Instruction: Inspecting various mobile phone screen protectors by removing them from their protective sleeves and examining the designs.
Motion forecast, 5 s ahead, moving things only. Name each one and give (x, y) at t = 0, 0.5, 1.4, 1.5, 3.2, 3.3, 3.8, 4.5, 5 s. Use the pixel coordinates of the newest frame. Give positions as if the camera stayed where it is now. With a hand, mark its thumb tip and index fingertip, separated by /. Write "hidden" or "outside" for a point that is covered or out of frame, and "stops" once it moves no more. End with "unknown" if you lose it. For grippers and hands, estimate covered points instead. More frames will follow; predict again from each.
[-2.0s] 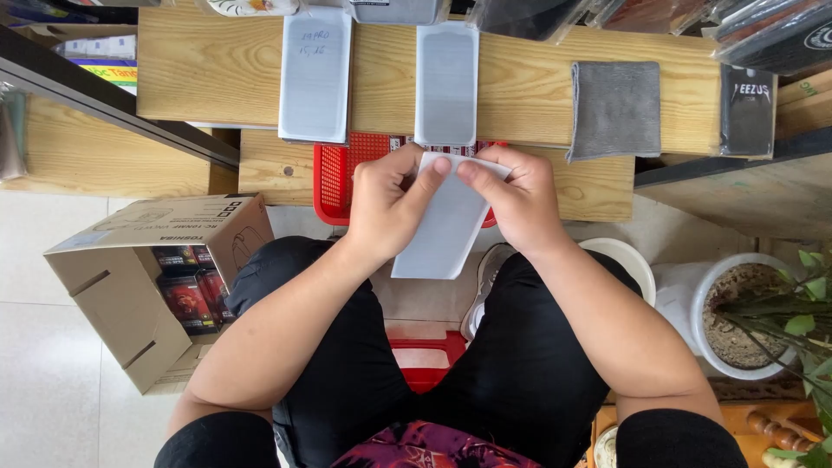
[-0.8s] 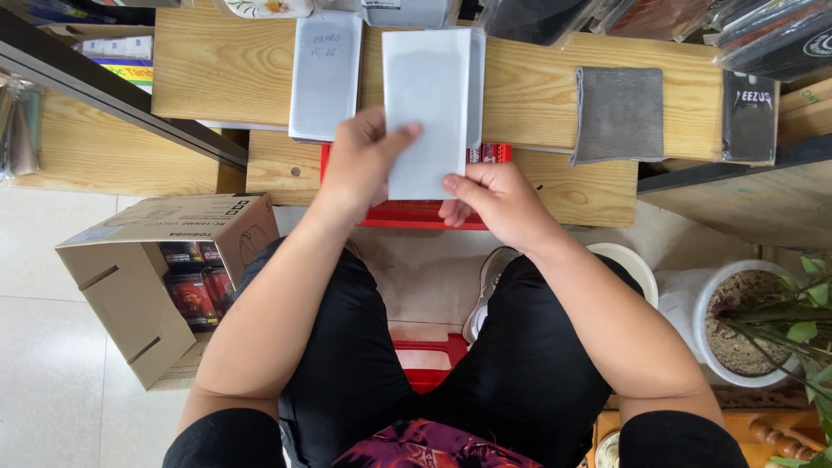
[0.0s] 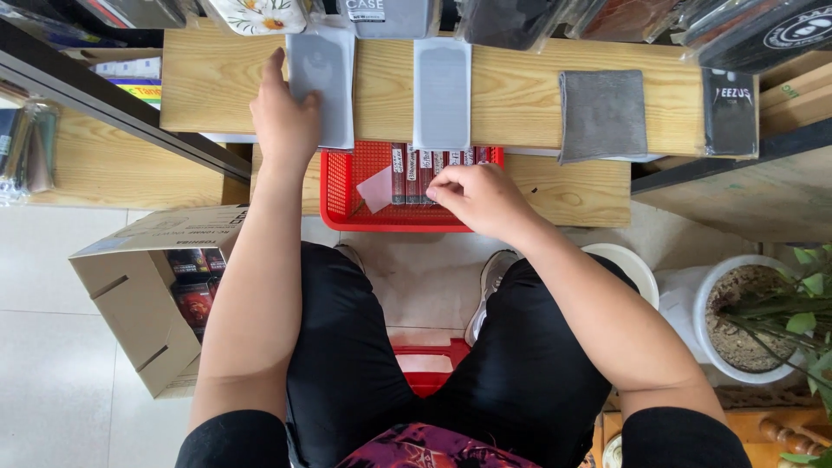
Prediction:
white translucent protective sleeve: (442, 94) (442, 98) (448, 103) (451, 103) (455, 105) (452, 106) (421, 118) (419, 117) (430, 112)
left hand: (305, 98)/(277, 52) (360, 99)/(304, 75) (364, 112)/(308, 84) (363, 111)/(306, 78) unknown
right hand: (431, 190)/(431, 193) (449, 108)/(474, 102) (448, 124)/(481, 88) (454, 121)/(478, 97) (459, 117)/(462, 119) (458, 120)/(458, 122) (454, 166)/(464, 173) (449, 167)/(452, 170) (455, 162)/(458, 163)

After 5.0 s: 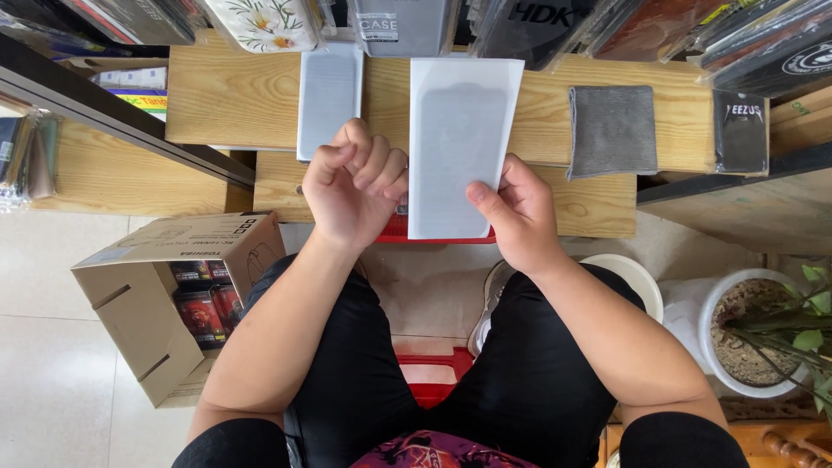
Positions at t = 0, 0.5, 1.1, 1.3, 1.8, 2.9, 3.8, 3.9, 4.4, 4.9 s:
white translucent protective sleeve: (459, 147) (416, 185) (427, 196) (427, 191) (424, 203) (458, 296) (399, 225) (399, 225) (371, 144) (343, 129)
black screen protector with eagle design: hidden hidden (430, 125) (428, 111) (423, 111) (478, 216) (435, 219) (435, 221) (415, 204) (392, 188)
left hand: (356, 145)/(354, 167) (364, 154)/(435, 118) (412, 163)/(477, 173) (420, 168)/(464, 172) (448, 162)/(465, 164) (445, 187)/(523, 214) (404, 153)/(474, 171) (406, 155)/(472, 170) (371, 143)/(440, 146) (342, 133)/(423, 139)
right hand: (473, 181)/(475, 182) (431, 205)/(432, 206) (412, 240)/(417, 247) (420, 232)/(424, 224) (487, 179)/(470, 164) (550, 126)/(493, 116) (483, 198)/(459, 134) (476, 202)/(456, 133) (434, 269)/(402, 200) (425, 334)/(376, 277)

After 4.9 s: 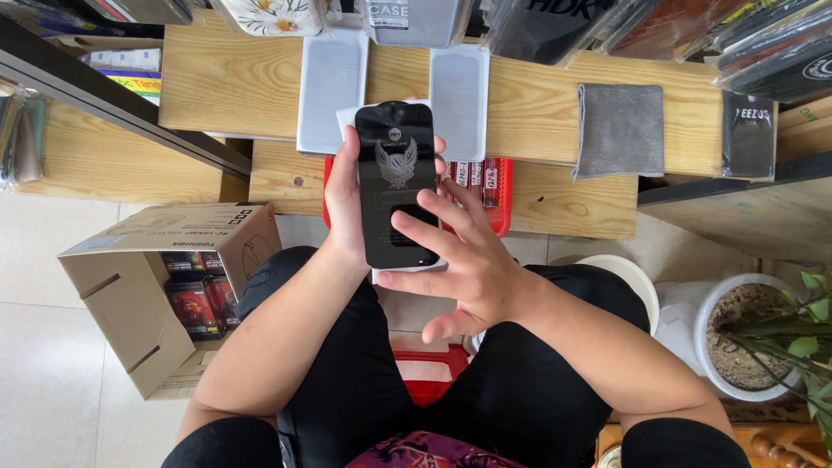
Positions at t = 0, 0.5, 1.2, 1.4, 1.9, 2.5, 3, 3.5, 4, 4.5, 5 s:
white translucent protective sleeve: (348, 122) (397, 149) (358, 130) (348, 127) (381, 144) (408, 159) (367, 132) (408, 159) (429, 174) (402, 156) (395, 151)
black screen protector with eagle design: (398, 186) (436, 215) (408, 193) (400, 188) (423, 209) (442, 225) (413, 195) (439, 223) (450, 234) (439, 219) (440, 215)
left hand: (347, 126)/(433, 135) (407, 157)/(473, 174) (357, 137)/(430, 132) (348, 135)/(426, 138) (385, 151)/(460, 159) (413, 167)/(478, 191) (363, 138)/(438, 133) (410, 161)/(478, 170) (432, 178)/(489, 181) (406, 166)/(479, 179) (402, 152)/(465, 165)
right hand: (430, 340)/(379, 278) (480, 213)/(464, 137) (415, 318)/(375, 250) (410, 338)/(364, 278) (450, 267)/(407, 207) (491, 225)/(470, 143) (414, 334)/(367, 274) (447, 271)/(407, 203) (475, 230)/(456, 149) (477, 210)/(469, 128) (483, 209)/(479, 122)

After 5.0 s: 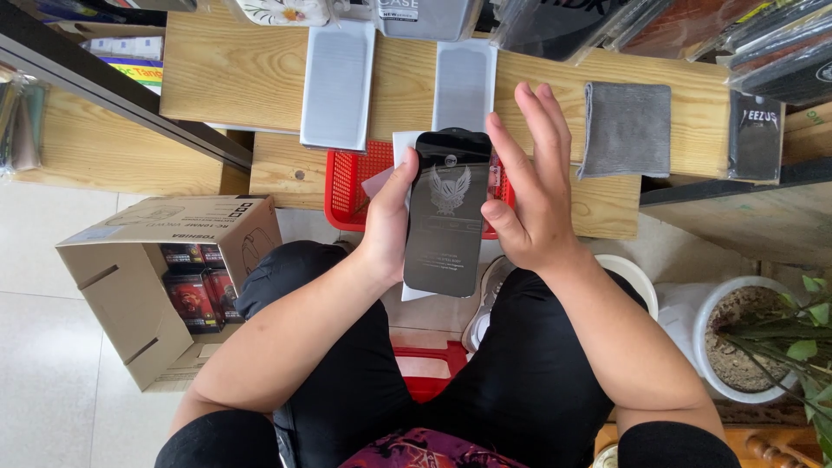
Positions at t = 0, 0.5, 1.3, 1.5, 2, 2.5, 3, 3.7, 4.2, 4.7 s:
white translucent protective sleeve: (403, 146) (379, 136) (409, 248) (406, 245) (386, 224) (401, 244) (404, 247) (391, 215) (407, 202) (443, 199)
black screen protector with eagle design: (447, 212) (430, 194) (388, 161) (385, 161) (399, 164) (385, 162) (382, 163) (409, 174) (434, 189) (469, 220)
left hand: (411, 148)/(474, 162) (390, 127)/(459, 138) (328, 110)/(415, 104) (329, 113)/(402, 97) (336, 113)/(376, 83) (317, 112)/(371, 81) (315, 113)/(373, 84) (356, 122)/(393, 92) (416, 149)/(432, 109) (484, 228)/(486, 141)
right hand: (493, 207)/(491, 118) (477, 242)/(464, 142) (464, 301)/(434, 210) (467, 307)/(434, 221) (444, 316)/(402, 250) (469, 295)/(431, 227) (475, 297)/(442, 225) (458, 320)/(419, 253) (461, 300)/(419, 238) (503, 252)/(461, 187)

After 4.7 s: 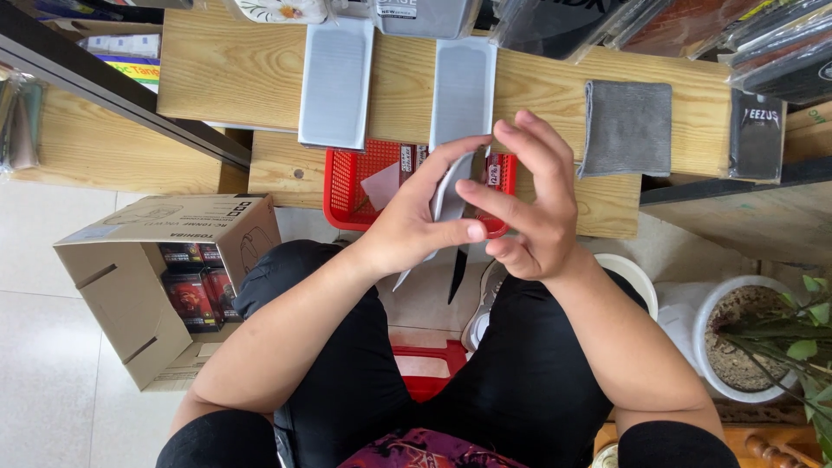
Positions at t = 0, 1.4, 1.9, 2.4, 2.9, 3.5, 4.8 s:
white translucent protective sleeve: (442, 198) (417, 163) stops
black screen protector with eagle design: (468, 218) (503, 187) (511, 191) (508, 192) (499, 190) stops
left hand: (483, 226)/(486, 139) (449, 171)/(429, 103) (450, 168)/(429, 107) (453, 165)/(431, 108) (449, 156)/(429, 109) (443, 156)/(423, 108) (454, 156)/(437, 114)
right hand: (502, 251)/(460, 185) (562, 145)/(477, 120) (578, 146)/(476, 156) (576, 145)/(484, 118) (565, 145)/(490, 108) (564, 159)/(498, 109) (559, 160)/(491, 110)

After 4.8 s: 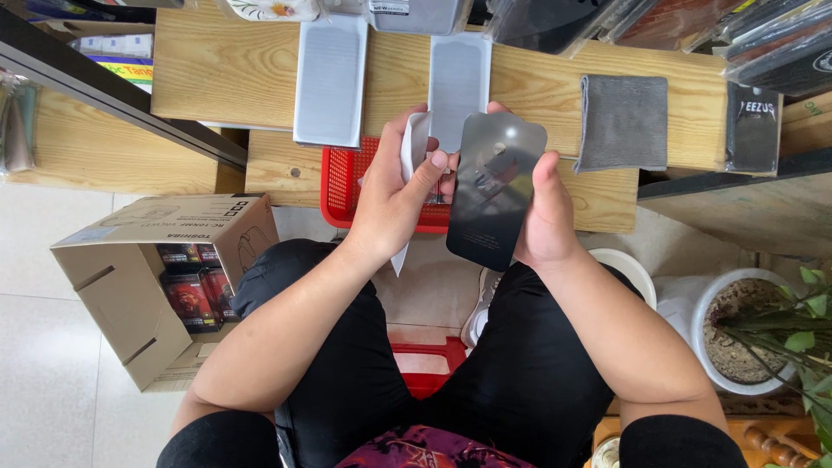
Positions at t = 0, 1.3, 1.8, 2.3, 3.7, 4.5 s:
white translucent protective sleeve: (412, 162) (413, 163) (413, 163) (447, 185) (379, 194) (413, 252)
black screen protector with eagle design: (494, 190) (495, 187) (496, 188) (477, 169) (417, 159) (405, 155)
left hand: (449, 151)/(432, 110) (448, 153)/(434, 112) (442, 153)/(427, 112) (476, 201)/(461, 126) (372, 126)/(453, 117) (364, 130)/(439, 119)
right hand: (553, 154)/(486, 105) (555, 137)/(476, 107) (554, 149)/(480, 109) (486, 179)/(507, 106) (492, 173)/(501, 124) (487, 170)/(495, 129)

